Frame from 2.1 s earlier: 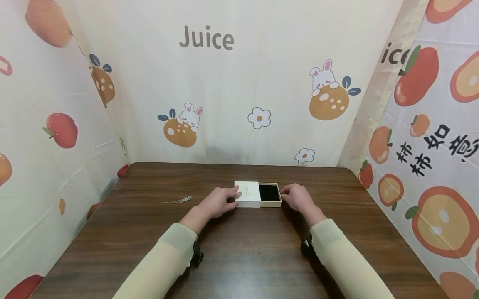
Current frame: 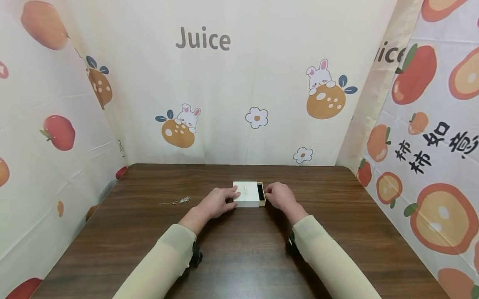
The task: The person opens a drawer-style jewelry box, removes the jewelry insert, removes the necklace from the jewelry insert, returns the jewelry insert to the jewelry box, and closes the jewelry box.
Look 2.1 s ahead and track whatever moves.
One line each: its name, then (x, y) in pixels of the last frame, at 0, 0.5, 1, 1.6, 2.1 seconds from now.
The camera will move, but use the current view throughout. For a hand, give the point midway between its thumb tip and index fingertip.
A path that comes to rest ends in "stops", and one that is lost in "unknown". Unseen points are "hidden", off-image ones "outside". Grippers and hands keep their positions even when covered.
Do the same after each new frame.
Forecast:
white jewelry box: (246, 194) (246, 194) (246, 194) (246, 193) (243, 182)
left hand: (238, 200) (239, 200) (239, 201) (252, 205) (253, 199)

